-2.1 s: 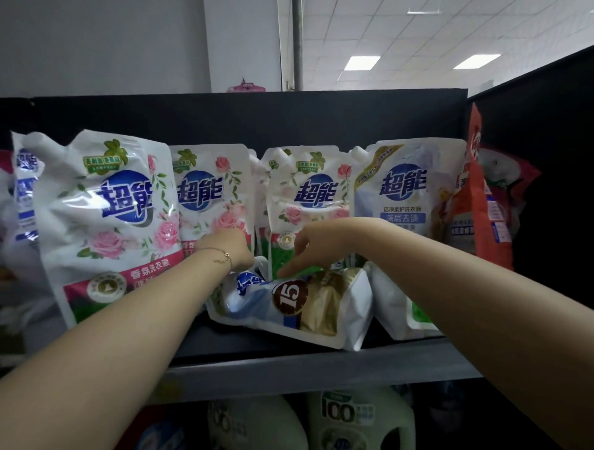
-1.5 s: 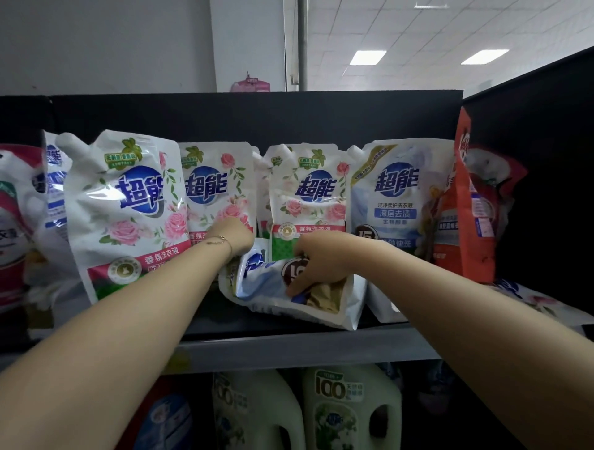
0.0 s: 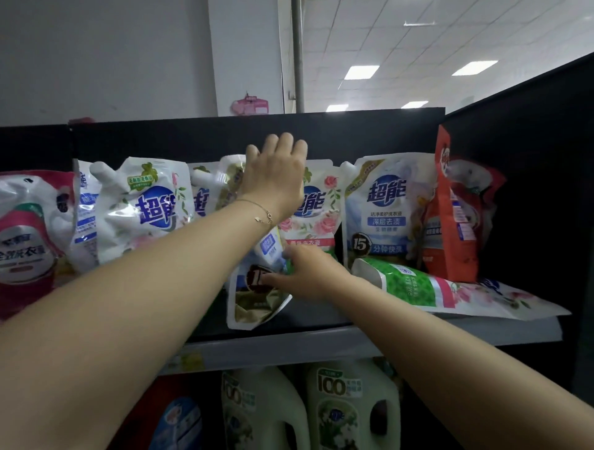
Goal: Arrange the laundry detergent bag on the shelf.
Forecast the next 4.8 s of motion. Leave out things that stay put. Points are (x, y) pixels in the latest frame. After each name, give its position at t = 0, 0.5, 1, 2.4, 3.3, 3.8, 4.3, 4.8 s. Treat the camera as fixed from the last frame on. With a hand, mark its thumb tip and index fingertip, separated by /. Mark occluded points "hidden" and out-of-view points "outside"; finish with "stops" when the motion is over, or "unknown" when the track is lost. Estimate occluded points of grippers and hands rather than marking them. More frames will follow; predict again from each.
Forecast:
white, pink and green floral detergent pouch: (450, 293) (471, 299) (448, 298) (411, 261) (348, 230) (346, 225) stops
orange-red detergent pouch: (450, 215) (450, 215) (450, 215) (450, 215) (450, 215) (450, 215) (456, 218) (463, 221)
left hand: (293, 171)/(297, 154) (376, 247)/(369, 248) (453, 291)/(436, 280) (407, 227)/(386, 242) (316, 221)/(308, 217) (369, 229)/(364, 214) (411, 264)/(411, 253) (388, 277)/(383, 271)
right hand: (261, 276)/(285, 275) (372, 298)/(374, 270) (460, 310)/(449, 278) (421, 203)/(419, 217) (357, 273)/(368, 211) (391, 256)/(400, 256) (435, 280)/(431, 267) (439, 278)/(443, 269)

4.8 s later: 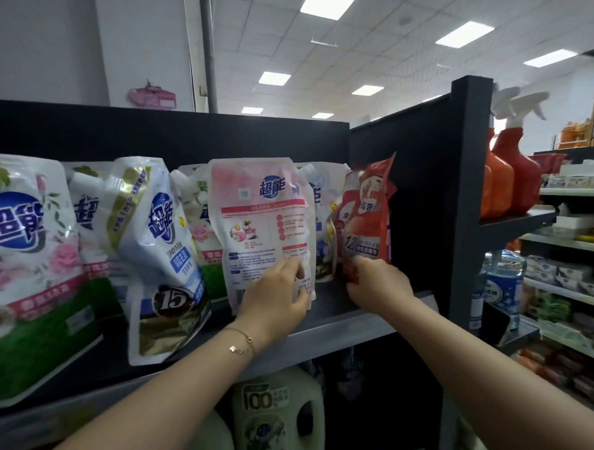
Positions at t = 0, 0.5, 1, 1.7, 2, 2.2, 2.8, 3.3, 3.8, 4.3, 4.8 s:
left hand: (307, 282)/(303, 277) (264, 286)/(263, 273) (179, 317)/(173, 309) outside unknown
right hand: (350, 278)/(353, 269) (265, 278)/(263, 271) (187, 298)/(184, 299) outside unknown

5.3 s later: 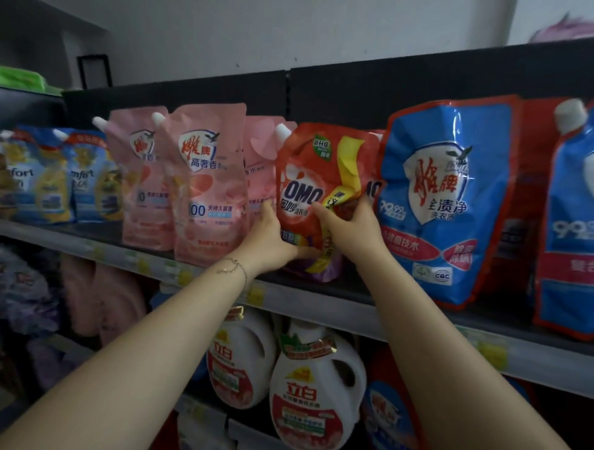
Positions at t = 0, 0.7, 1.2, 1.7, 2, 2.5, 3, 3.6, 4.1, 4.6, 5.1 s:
red OMO pouch with yellow stripe: (373, 190) (373, 190) (377, 195) (373, 195) (373, 197) (355, 194) hidden hidden hidden hidden hidden
left hand: (321, 252)/(280, 201) (326, 221)/(302, 212) (323, 220)/(294, 212) (309, 209)/(300, 212) (306, 210)/(304, 214) (307, 211)/(307, 211) (307, 205)/(296, 212) (300, 195)/(280, 207) (304, 256)/(296, 176) (289, 241)/(291, 179) (283, 232)/(290, 178)
right hand: (312, 202)/(341, 190) (331, 196)/(345, 198) (376, 214)/(387, 208) (357, 208)/(401, 201) (360, 208)/(400, 200) (335, 206)/(356, 196) (334, 198)/(348, 191) (327, 197)/(352, 187) (300, 261)/(307, 173) (299, 256)/(286, 181) (297, 255)/(300, 186)

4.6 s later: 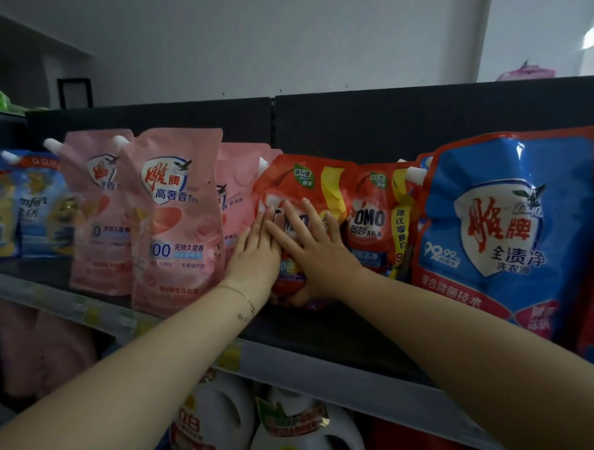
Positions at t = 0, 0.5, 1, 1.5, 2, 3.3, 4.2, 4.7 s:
blue Diao pouch with pink band: (506, 237) (506, 237) (506, 237) (506, 237) (506, 237) (506, 237) (523, 241) (524, 241)
left hand: (274, 283)/(276, 213) (267, 273)/(275, 212) (264, 266)/(284, 208) (283, 290)/(287, 211) (347, 286)/(286, 206) (372, 266)/(371, 259) (375, 257)/(363, 243) (391, 264)/(377, 247)
right hand: (286, 302)/(271, 215) (284, 303)/(287, 222) (290, 306)/(298, 226) (287, 296)/(296, 224) (333, 208)/(339, 207) (387, 295)/(379, 276) (410, 303)/(411, 281) (413, 304)/(411, 290)

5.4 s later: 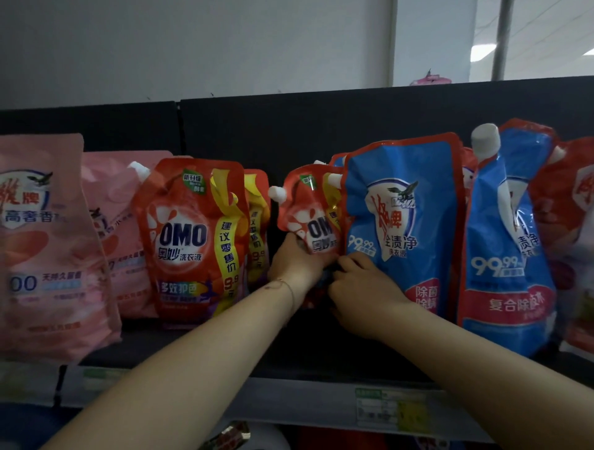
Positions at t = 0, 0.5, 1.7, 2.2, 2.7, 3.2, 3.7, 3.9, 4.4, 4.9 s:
red OMO pouch with blue base: (313, 234) (310, 241) (208, 254) (177, 260) (174, 259) (170, 257) (164, 259) stops
blue Diao pouch with pink band: (404, 232) (404, 232) (402, 247) (402, 247) (402, 247) (402, 247) (402, 247) (403, 240) (413, 245) (413, 245)
left hand: (344, 249)/(318, 236) (327, 240)/(297, 229) (205, 237)/(167, 215) (167, 252)/(119, 204) (187, 282)/(151, 220) (184, 283)/(164, 235) (318, 296)/(319, 281) (344, 255)/(331, 246) (335, 247)/(345, 264) (362, 246)/(349, 242)
right hand: (324, 299)/(326, 288) (323, 299)/(325, 288) (198, 322)/(230, 271) (173, 333)/(229, 266) (154, 353)/(181, 229) (178, 336)/(181, 237) (339, 320)/(340, 306) (387, 339)/(376, 288) (401, 303)/(387, 236) (415, 308)/(408, 236)

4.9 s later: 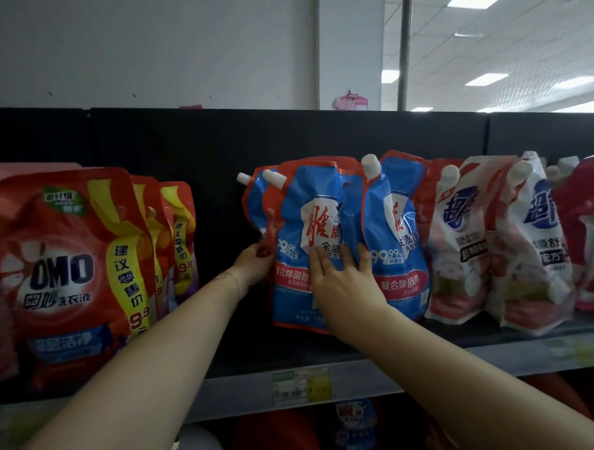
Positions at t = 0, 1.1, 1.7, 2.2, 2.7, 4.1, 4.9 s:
blue Diao pouch with pink band: (317, 246) (328, 241) (321, 244) (321, 243) (322, 243) (317, 242) (268, 247)
blue Diao pouch with purple band: (262, 227) (274, 222) (269, 224) (269, 225) (246, 229) (244, 224) (209, 223)
left hand: (283, 250)/(273, 247) (305, 244)/(315, 262) (262, 232)/(250, 234) (278, 236)/(274, 238) (227, 233)/(228, 236) (265, 275)/(272, 224) (226, 241)/(228, 246)
right hand: (323, 298)/(315, 239) (312, 304)/(318, 244) (306, 316)/(304, 251) (306, 311)/(304, 251) (306, 313)/(305, 252) (294, 336)/(302, 257) (273, 322)/(254, 261)

